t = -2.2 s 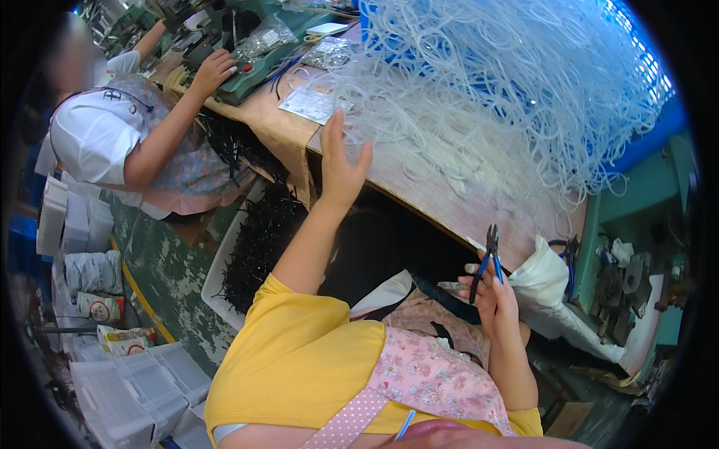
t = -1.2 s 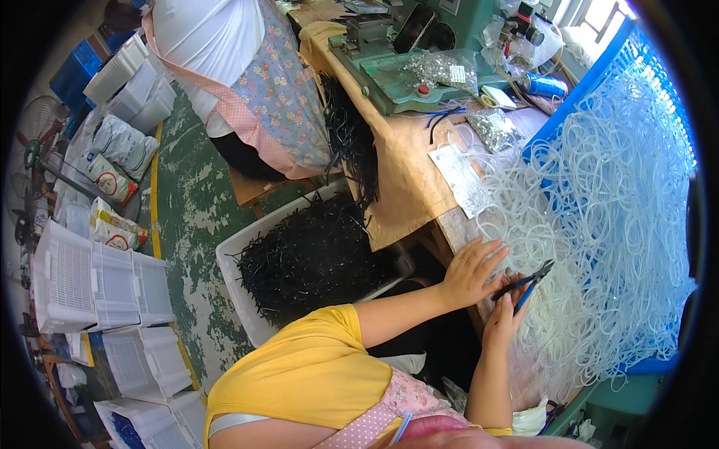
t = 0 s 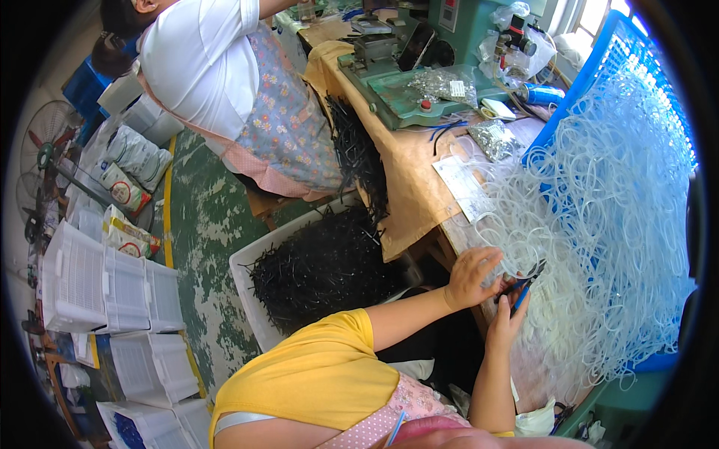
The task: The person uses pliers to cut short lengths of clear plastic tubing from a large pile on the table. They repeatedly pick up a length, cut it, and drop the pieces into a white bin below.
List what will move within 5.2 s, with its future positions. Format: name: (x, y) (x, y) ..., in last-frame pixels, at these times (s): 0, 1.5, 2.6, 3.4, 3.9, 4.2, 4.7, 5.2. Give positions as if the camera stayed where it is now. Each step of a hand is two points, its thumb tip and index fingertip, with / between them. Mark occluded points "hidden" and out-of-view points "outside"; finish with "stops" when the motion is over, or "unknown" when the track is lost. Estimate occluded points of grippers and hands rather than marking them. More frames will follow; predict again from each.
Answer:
blue-handled cutting pliers: (526, 283) (479, 426) (479, 426) (556, 358) (566, 339) (565, 334) (564, 341) (563, 347)
left hand: (497, 276)/(498, 253) (525, 264)/(567, 265) (604, 179)/(614, 135) (591, 294)/(598, 263) (573, 275)/(580, 279) (572, 276)/(578, 283) (574, 286)/(580, 291) (578, 299)/(581, 302)
right hand: (501, 299)/(519, 276) (461, 438)/(473, 420) (459, 438)/(473, 421) (543, 370)/(549, 348) (554, 348)/(561, 326) (554, 343)/(560, 323) (554, 351)/(560, 331) (557, 358)/(560, 339)

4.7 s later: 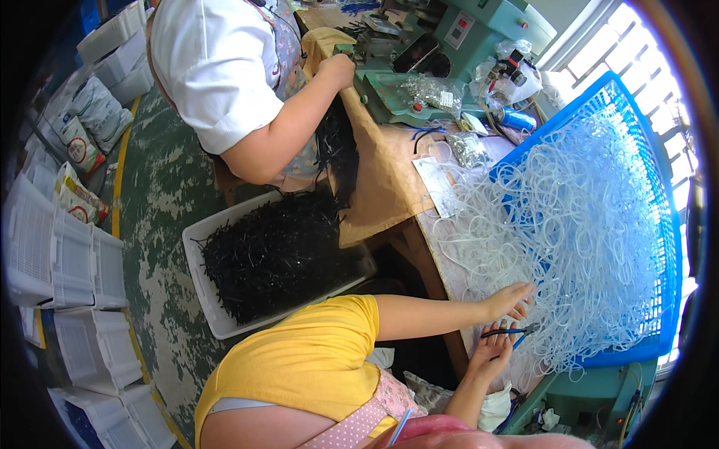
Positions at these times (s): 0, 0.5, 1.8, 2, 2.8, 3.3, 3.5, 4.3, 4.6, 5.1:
blue-handled cutting pliers: (518, 332) (517, 338) (480, 396) (477, 408) (460, 423) (459, 424) (458, 424) (454, 422) (455, 420) (467, 427)
clear plastic tubing loop: hidden hidden (512, 350) (491, 358) (507, 376) (507, 377) (507, 377) (510, 379) stops
left hand: (528, 285)/(531, 291) (533, 294)/(533, 299) (511, 346)/(521, 334) (494, 348)/(504, 337) (502, 380)/(523, 353) (500, 382)/(521, 354) (500, 382)/(522, 356) (504, 381)/(524, 360) (512, 379)/(519, 374) (511, 375)/(518, 377)
right hand: (510, 340)/(513, 324) (512, 346)/(514, 331) (458, 408)/(490, 387) (451, 418)/(491, 398) (440, 440)/(472, 423) (437, 441)/(472, 422) (435, 443)/(471, 423) (434, 440)/(468, 420) (440, 435)/(468, 421) (446, 442)/(480, 424)

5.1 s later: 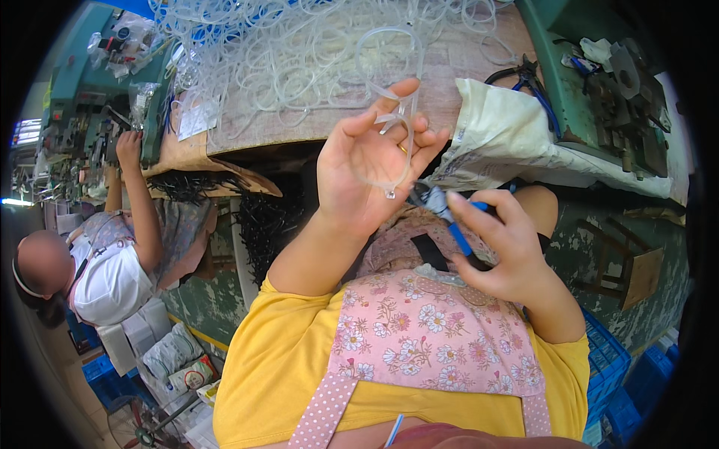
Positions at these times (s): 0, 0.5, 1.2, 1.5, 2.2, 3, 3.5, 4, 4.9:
blue-handled cutting pliers: (448, 213) (439, 227) (422, 218) (422, 224) (432, 216) (475, 229) (466, 229) (434, 215) (425, 228)
clear plastic tubing loop: (393, 114) (424, 148) (327, 133) (324, 134) (386, 130) hidden hidden hidden hidden
left hand: (360, 112)/(409, 83) (316, 120)/(408, 94) (294, 123)/(309, 69) (283, 134)/(298, 71) (359, 95)/(409, 68) (430, 171)/(431, 131) (310, 59)/(303, 49) (241, 113)/(319, 53) (246, 109)/(336, 47)
right hand: (461, 252)/(447, 199) (467, 271)/(439, 218) (442, 251)/(422, 206) (445, 258)/(422, 214) (470, 237)/(432, 213) (469, 270)/(468, 220) (460, 270)/(460, 215) (448, 253)/(433, 204) (452, 255)/(421, 222)

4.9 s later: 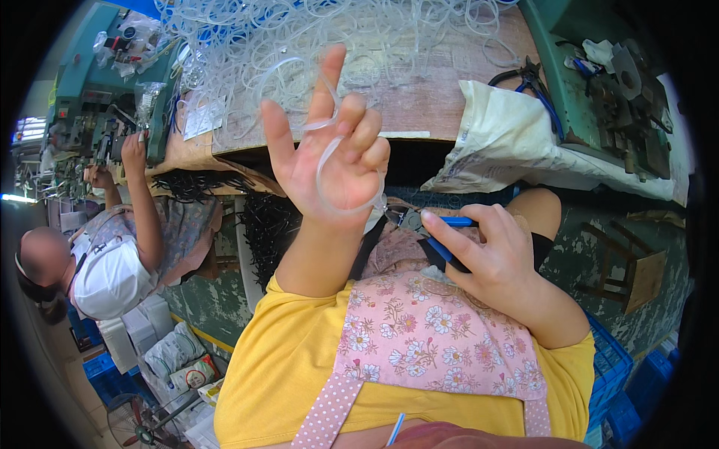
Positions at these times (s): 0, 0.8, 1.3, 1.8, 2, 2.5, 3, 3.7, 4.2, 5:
blue-handled cutting pliers: (428, 228) (437, 233) (483, 199) (429, 229) (426, 230) (440, 222) (440, 231) (453, 239) (431, 209) (421, 234)
clear plastic tubing loop: (331, 135) (378, 130) (347, 147) (325, 138) (327, 136) (404, 129) (408, 129) hidden hidden hidden
left hand: (252, 109)/(341, 49) (319, 72)/(433, 62) (367, 147)/(337, 83) (261, 145)/(324, 65) (266, 143)/(331, 63) (358, 96)/(442, 93) (361, 100)/(442, 97) (225, 104)/(220, 100) (264, 117)/(309, 122) (255, 139)/(312, 145)
right hand: (455, 255)/(424, 222) (464, 266)/(437, 224) (499, 282)/(463, 188) (450, 260)/(429, 219) (450, 262)/(426, 221) (473, 240)/(437, 217) (466, 258)/(449, 222) (456, 272)/(446, 224) (442, 258)/(437, 186) (443, 274)/(419, 227)

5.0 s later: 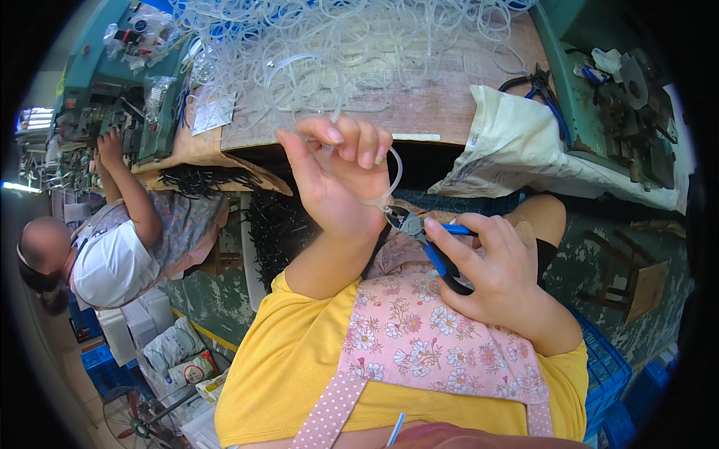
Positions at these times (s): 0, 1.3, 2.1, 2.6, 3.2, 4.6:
blue-handled cutting pliers: (429, 236) (479, 216) (490, 200) (441, 228) (448, 225) (450, 233)
clear plastic tubing loop: (343, 135) (413, 133) (369, 138) (349, 134) (377, 127) hidden
left hand: (268, 134)/(326, 143) (369, 95)/(405, 128) (395, 166)/(340, 100) (345, 176)/(326, 87) (358, 157)/(377, 83) (337, 88)/(337, 77)
right hand: (449, 276)/(428, 228) (468, 266)/(464, 211) (504, 281)/(477, 185) (458, 268)/(442, 219) (465, 252)/(449, 209) (454, 273)/(445, 217)

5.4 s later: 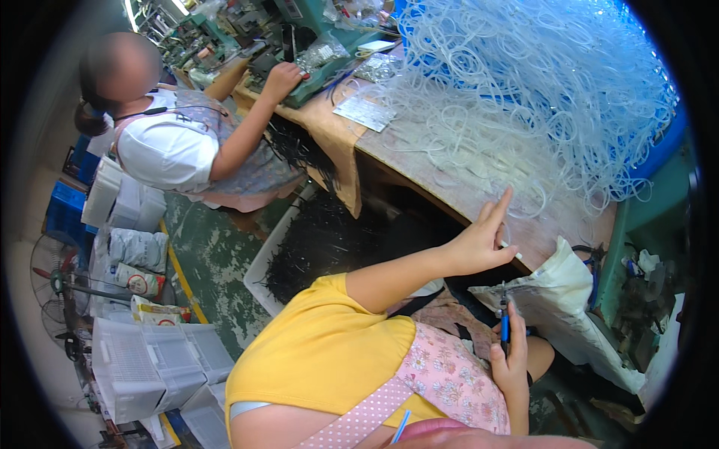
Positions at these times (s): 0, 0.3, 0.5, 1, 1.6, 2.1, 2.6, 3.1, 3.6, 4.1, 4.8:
blue-handled cutting pliers: (504, 318) (499, 313) (495, 305) (491, 299) (491, 297) (496, 298) (493, 297) (500, 307) (491, 309) (498, 313) (523, 333)
clear plastic tubing loop: (517, 211) (503, 210) (486, 220) (484, 229) (481, 226) (487, 225) (500, 208) (508, 214) (503, 215) (533, 240) (507, 262)
left hand: (512, 252)/(506, 187) (496, 226)/(501, 192) (480, 210)/(499, 202) (471, 211)/(501, 213) (471, 214)/(492, 209) (477, 208)/(499, 207) (479, 205)/(503, 181) (489, 231)/(508, 190) (481, 227)/(504, 190) (516, 226)/(542, 229) (509, 274)/(515, 220)
right hand: (490, 345)/(508, 307) (487, 343)/(502, 302) (484, 337)/(497, 296) (480, 329)/(495, 291) (478, 327)/(497, 285) (488, 326)/(503, 290) (483, 332)/(506, 286) (488, 341)/(511, 300) (479, 344)/(502, 301) (495, 339)/(510, 304) (516, 380)/(524, 307)

